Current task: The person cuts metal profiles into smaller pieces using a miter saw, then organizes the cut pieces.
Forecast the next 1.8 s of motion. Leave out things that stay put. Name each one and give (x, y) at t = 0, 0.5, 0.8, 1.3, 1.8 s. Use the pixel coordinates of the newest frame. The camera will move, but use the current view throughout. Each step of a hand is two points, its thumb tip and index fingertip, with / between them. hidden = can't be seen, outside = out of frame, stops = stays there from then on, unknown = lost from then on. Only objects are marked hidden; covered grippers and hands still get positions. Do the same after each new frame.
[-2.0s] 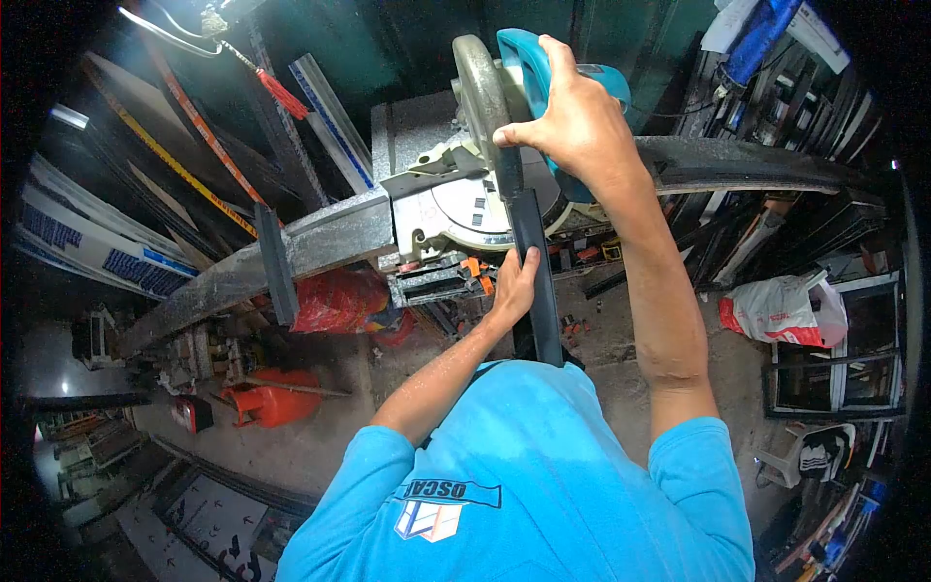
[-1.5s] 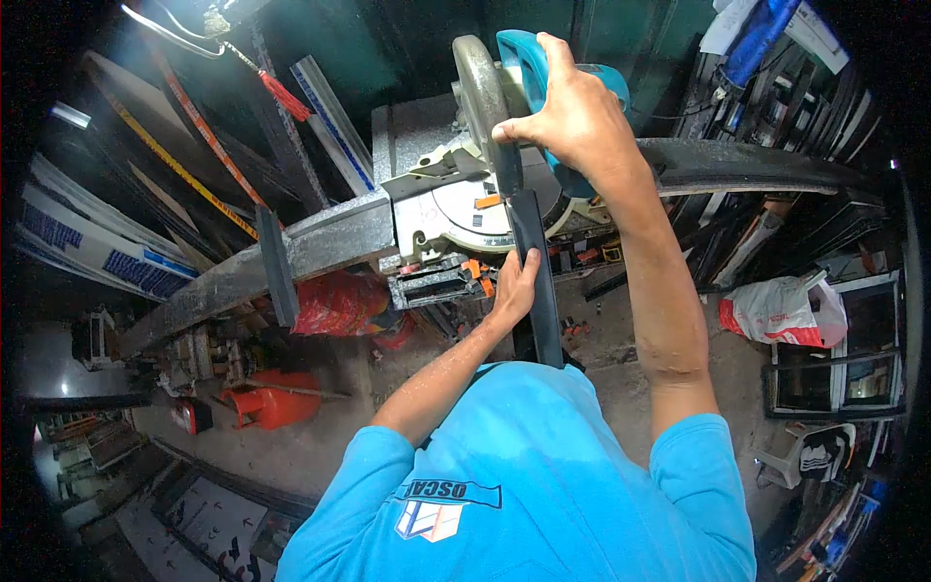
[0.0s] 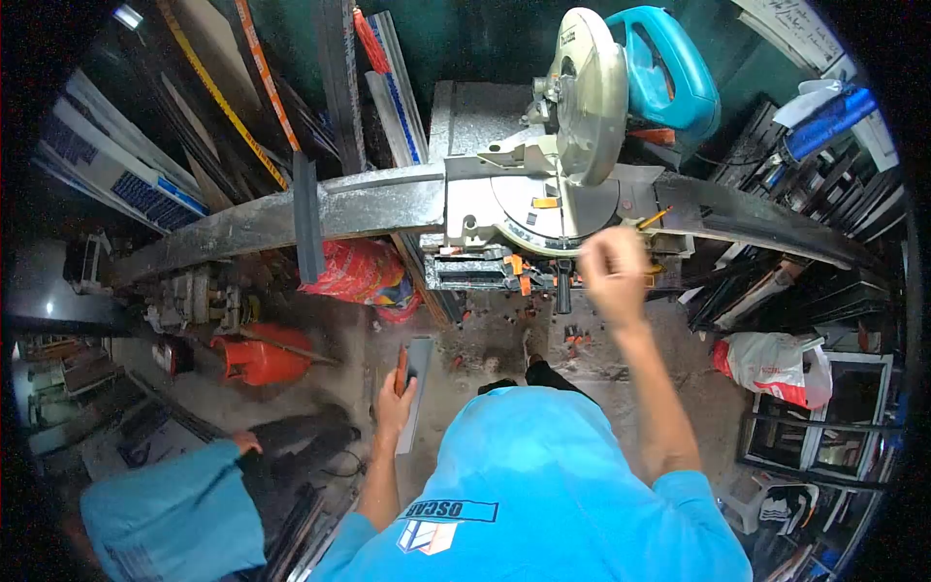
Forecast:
dark gray metal profile: (413, 393) (437, 381) (440, 345) (507, 294) (476, 234)
left hand: (415, 378)/(406, 370) (442, 369)/(431, 358) (441, 327)/(437, 326) (512, 255)/(505, 267) (469, 257)/(488, 222)
right hand: (592, 246)/(596, 248) (536, 234)/(537, 221) (582, 248)/(579, 240) (537, 274)/(528, 280) (533, 213)/(516, 227)

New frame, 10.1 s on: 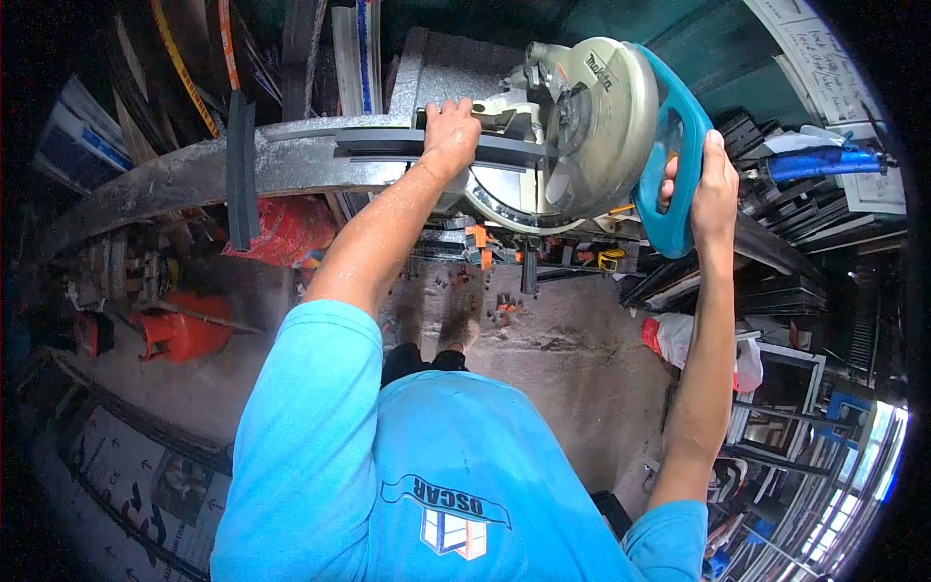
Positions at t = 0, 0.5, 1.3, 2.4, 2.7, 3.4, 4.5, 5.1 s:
miter saw head with teal handle: (633, 134) (633, 134) (632, 133) (633, 132) (631, 134) (628, 141) (640, 141) (676, 109)
dark gray metal profile: (442, 145) (441, 145) (443, 146) (443, 146) (442, 146) (441, 144) (404, 127) (432, 155)
left hand: (461, 142)/(464, 131) (461, 144)/(464, 131) (460, 143)/(465, 134) (460, 146)/(465, 133) (461, 142)/(464, 132) (459, 146)/(463, 131) (409, 133)/(404, 109) (416, 120)/(409, 138)
right hand: (715, 133)/(680, 153) (715, 135)/(680, 156) (715, 131)/(680, 154) (715, 130)/(679, 155) (715, 134)/(679, 157) (710, 144)/(675, 159) (717, 125)/(681, 140) (745, 51)/(710, 91)

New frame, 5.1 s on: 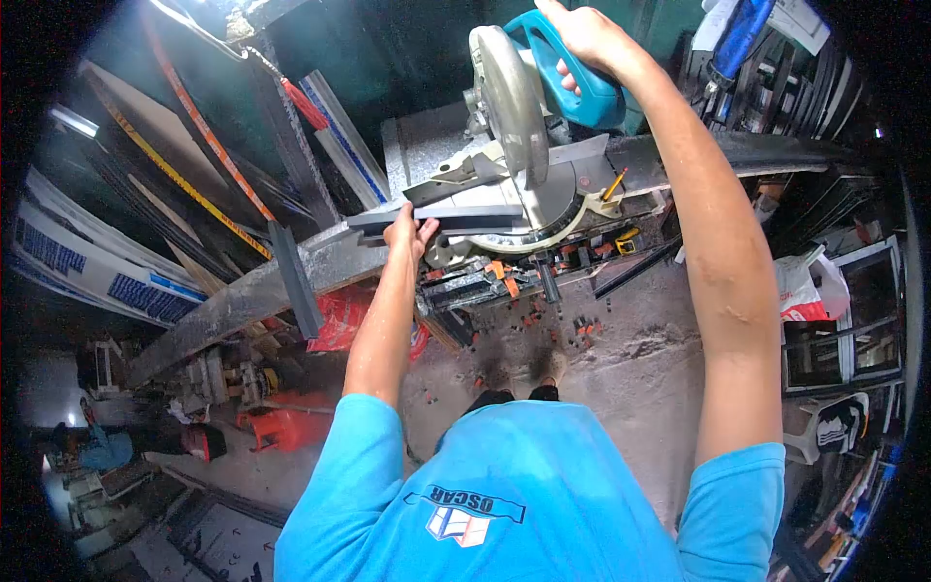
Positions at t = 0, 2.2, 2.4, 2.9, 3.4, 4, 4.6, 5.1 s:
miter saw head with teal handle: (538, 84) (547, 87) (541, 96) (539, 109) (531, 123) stops
dark gray metal profile: (433, 220) (441, 201) (438, 203) stops
left hand: (407, 198)/(411, 213) (453, 212)/(443, 194) stops
right hand: outside/(556, 48) outside/(540, 35) (554, 5)/(551, 58) (560, 15)/(557, 69) (577, 59)/(579, 114) (586, 74)/(581, 124) stops

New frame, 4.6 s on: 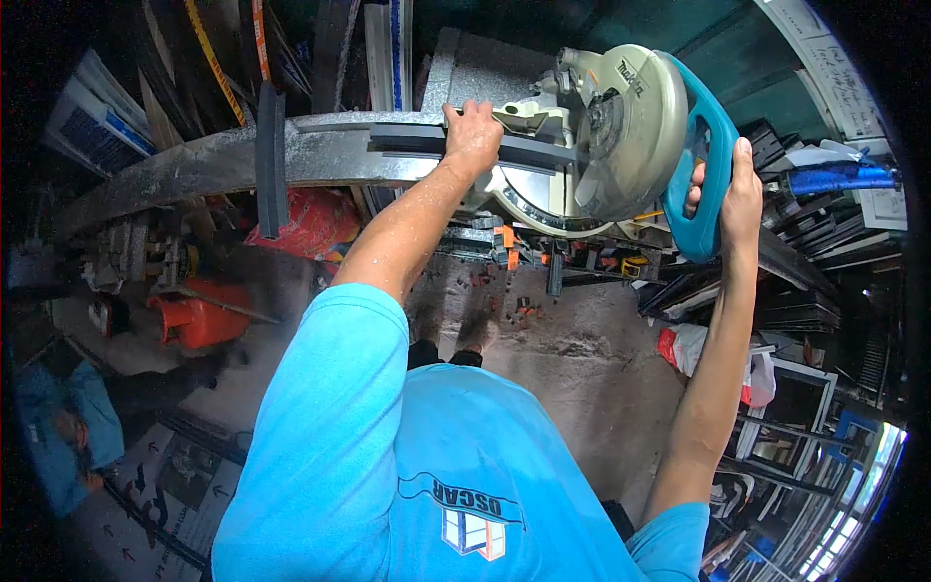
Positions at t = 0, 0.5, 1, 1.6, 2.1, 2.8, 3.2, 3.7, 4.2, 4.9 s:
miter saw head with teal handle: (659, 138) (660, 141) (660, 143) (655, 147) (652, 150) (661, 153) (652, 145) (655, 132) (656, 131) (698, 112)
dark gray metal profile: (473, 144) (473, 144) (473, 145) (472, 145) (473, 145) (433, 143) (401, 118) (219, 155) (226, 180) (226, 180)
dark gray metal profile: (271, 160) (271, 160) (271, 160) (271, 160) (271, 160) (271, 160) (271, 160) (271, 160) (269, 160) (455, 170)
left hand: (489, 151)/(486, 132) (489, 152)/(486, 133) (488, 149)/(486, 130) (488, 150)/(485, 130) (487, 145)/(487, 131) (446, 156)/(445, 129) (399, 131)/(401, 102) (223, 155)/(212, 154) (270, 136)/(251, 136) (458, 170)/(478, 152)
right hand: (745, 140)/(704, 169) (744, 142)/(703, 170) (744, 146)/(702, 175) (738, 154)/(697, 179) (736, 160)/(694, 184) (743, 153)/(699, 171) (730, 147)/(700, 162) (741, 142)/(713, 163) (743, 142)/(713, 170) (773, 52)/(742, 94)

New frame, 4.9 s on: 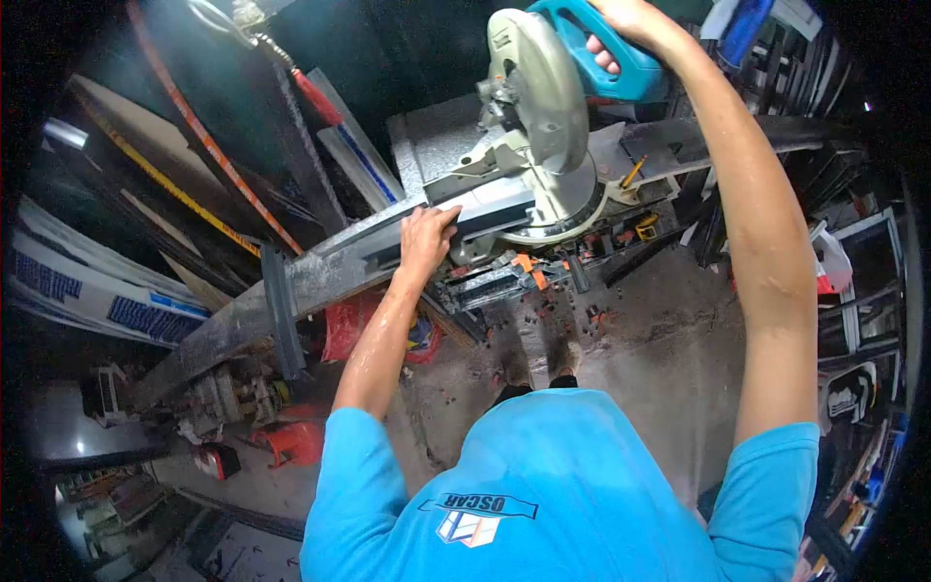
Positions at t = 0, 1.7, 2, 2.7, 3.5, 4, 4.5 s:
miter saw head with teal handle: (567, 73) (589, 81) (588, 82) (569, 115) (568, 118) (569, 125) (571, 125)
dark gray metal profile: (448, 233) (464, 198) (466, 198) (459, 204) (455, 205) stops
left hand: (451, 231)/(458, 210) (479, 204)/(468, 185) (479, 204)/(468, 186) (477, 203)/(470, 189) (476, 202)/(470, 188) (472, 199)/(469, 188) (476, 206)/(468, 189)
right hand: outside/(587, 28) outside/(581, 25) outside/(579, 32) (625, 63)/(617, 113) (626, 71)/(616, 117) (631, 86)/(619, 128) (628, 82)/(618, 124)

